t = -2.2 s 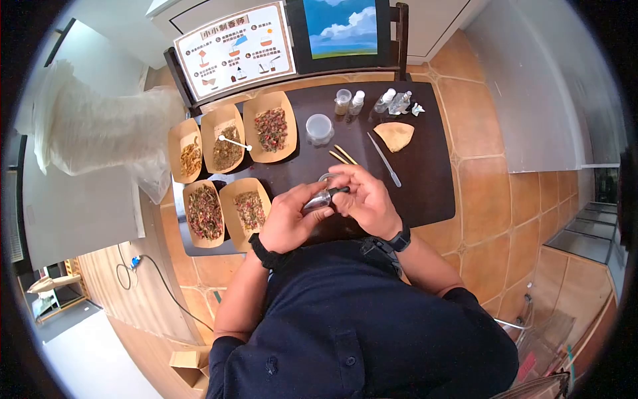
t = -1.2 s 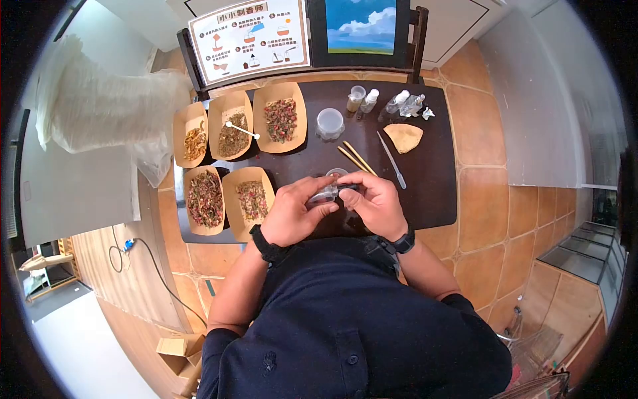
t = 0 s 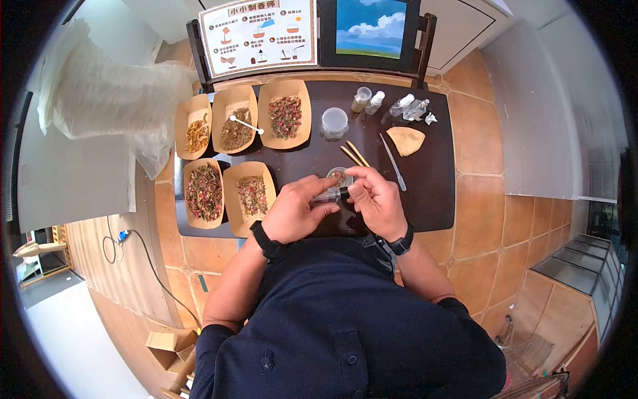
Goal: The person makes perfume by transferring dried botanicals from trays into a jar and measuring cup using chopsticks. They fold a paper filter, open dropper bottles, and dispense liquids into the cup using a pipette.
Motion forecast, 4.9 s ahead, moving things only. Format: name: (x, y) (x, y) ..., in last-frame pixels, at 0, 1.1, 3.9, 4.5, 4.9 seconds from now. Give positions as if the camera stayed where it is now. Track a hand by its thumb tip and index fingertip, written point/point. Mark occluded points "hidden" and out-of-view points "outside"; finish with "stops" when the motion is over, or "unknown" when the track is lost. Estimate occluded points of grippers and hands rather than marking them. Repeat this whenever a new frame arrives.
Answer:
clear bottle with black cap: (332, 195) (460, 125) (415, 107) stops
left hand: (336, 208)/(337, 180) (325, 193)/(321, 158) (312, 187)/(311, 166) stops
right hand: (344, 193)/(346, 174) (453, 134)/(458, 128) (405, 120)/(405, 98) (434, 120)/(432, 87) (416, 101)/(415, 83)

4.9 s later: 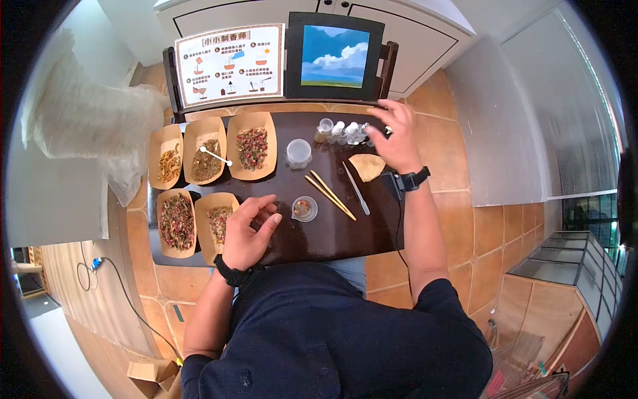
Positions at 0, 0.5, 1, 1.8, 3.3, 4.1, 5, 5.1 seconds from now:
small clear spray bottle with white top: (350, 132) (354, 131) (403, 132) (387, 139) (386, 133) hidden hidden hidden
right hand: (375, 129)/(374, 112) (360, 129)/(362, 120) (414, 129)/(413, 120) (377, 145)/(385, 122) (378, 144)/(376, 110) (371, 136)/(356, 120) (339, 129)/(341, 120) (345, 125)/(348, 119)

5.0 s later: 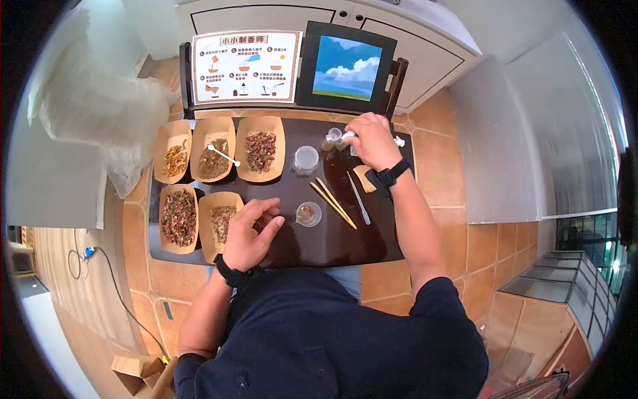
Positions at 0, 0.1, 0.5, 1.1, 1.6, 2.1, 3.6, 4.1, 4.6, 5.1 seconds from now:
small clear spray bottle with white top: (344, 142) (347, 140) (310, 201) (296, 220) (294, 227) (296, 227) (290, 213) (290, 216) stops
white spray top with dip tube: (349, 136) (356, 133) (329, 193) (308, 212) (313, 219) (315, 221) (341, 204) stops
left hand: (279, 220)/(278, 202) (279, 221)/(277, 202) (304, 221)/(299, 191) (305, 230)/(302, 206) (305, 237)/(304, 209) (306, 239)/(306, 207) (294, 225)/(293, 202) (296, 228)/(296, 202) (296, 230)/(296, 195) (295, 232)/(298, 203)
right hand: (348, 139)/(350, 131) (354, 136)/(357, 130) (329, 192)/(338, 191) (310, 208)/(310, 211) (307, 222)/(308, 215) (306, 226)/(309, 220) (339, 212)/(345, 209) (341, 214)/(345, 212) stops

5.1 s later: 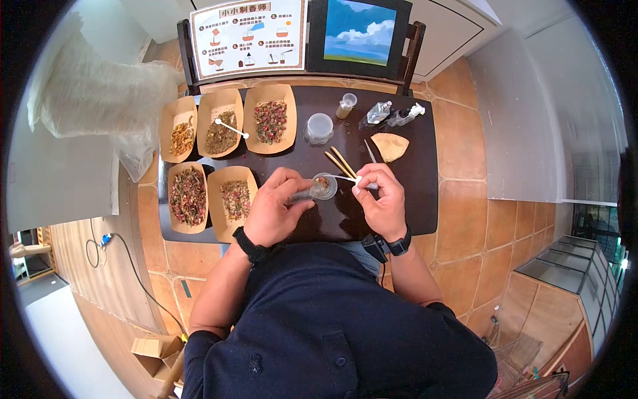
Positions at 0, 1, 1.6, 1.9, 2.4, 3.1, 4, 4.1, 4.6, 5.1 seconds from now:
small clear spray bottle with white top: (303, 193) (301, 191) (302, 189) (299, 186) (299, 182) (300, 176) (305, 183) (304, 183) (304, 182) (312, 180)
white spray top with dip tube: (359, 181) (358, 182) (350, 172) (348, 155) (360, 160) (363, 174) (331, 180) (326, 181) (331, 182) (337, 178)
left hand: (308, 207)/(311, 175) (309, 203)/(308, 176) (307, 202)/(304, 176) (305, 198)/(299, 173) (307, 193)/(299, 169) (307, 186)/(299, 164) (312, 196)/(306, 171) (313, 196)/(306, 172) (313, 196)/(304, 173) (308, 191)/(302, 167)
right hand: (357, 188)/(362, 187) (356, 190)/(362, 189) (351, 180)/(355, 178) (351, 166)/(354, 162) (355, 169)/(355, 155) (356, 182)/(356, 171) (326, 190)/(327, 170) stops

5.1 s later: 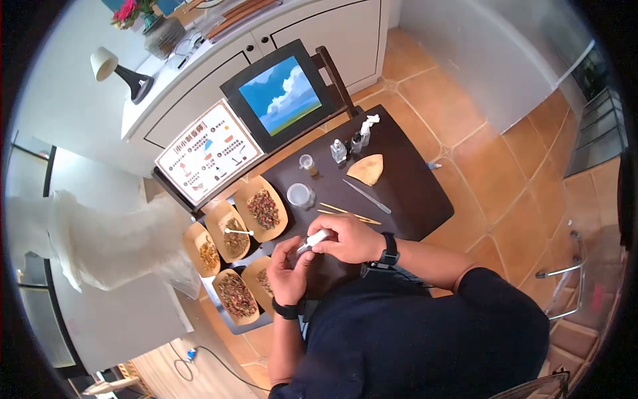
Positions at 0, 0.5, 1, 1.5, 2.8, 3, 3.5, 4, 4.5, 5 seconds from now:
small clear spray bottle with white top: (304, 247) (330, 153) (325, 157) (328, 161) hidden hidden (328, 161) stops
white spray top with dip tube: (317, 237) (342, 145) (322, 149) (326, 153) hidden hidden (327, 152) stops
clear vial of brown powder: (311, 169) (311, 169) (311, 169) (311, 169) hidden hidden (295, 235) (300, 248) (298, 253) (299, 253)
translucent plastic vial cap: (306, 161) (306, 161) (306, 161) (306, 161) hidden hidden (308, 226) (310, 245) (321, 224) (326, 228)
left hand: (311, 253)/(297, 238) (301, 251)/(299, 244) (298, 254)/(296, 248) (297, 254)/(295, 248) (292, 257)/(290, 251) (291, 256)/(288, 250) (300, 252)/(276, 231) (305, 257)/(295, 240) stops
right hand: (314, 247)/(313, 233) (336, 155)/(342, 144) (325, 161)/(322, 147) (326, 163)/(325, 150) (312, 165)/(312, 168) (312, 163)/(308, 163) (306, 237)/(294, 224) (302, 261)/(293, 241) (307, 237)/(300, 212) (315, 238)/(301, 212)

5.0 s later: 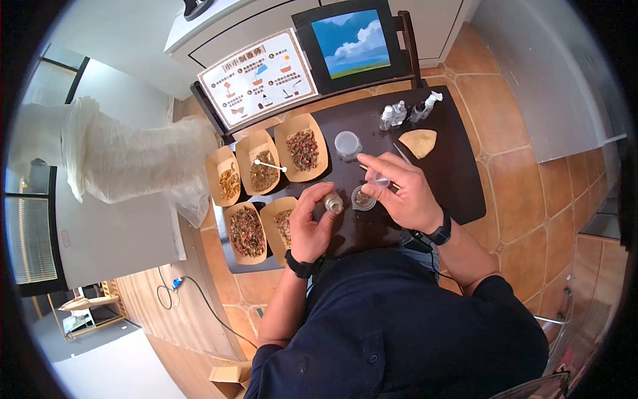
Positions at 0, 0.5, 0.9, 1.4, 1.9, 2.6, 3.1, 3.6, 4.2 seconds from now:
clear vial of brown powder: (333, 202) (327, 194) (329, 193) (337, 200) (343, 199) stops
left hand: (337, 209)/(331, 187) (329, 202)/(323, 181) (335, 206)/(311, 174) (335, 212)/(330, 189) (331, 210)/(335, 185) (336, 214)/(344, 192) stops
right hand: (365, 189)/(360, 157) (362, 196)/(356, 162) (361, 199)/(369, 169) (375, 192)/(379, 173) stops

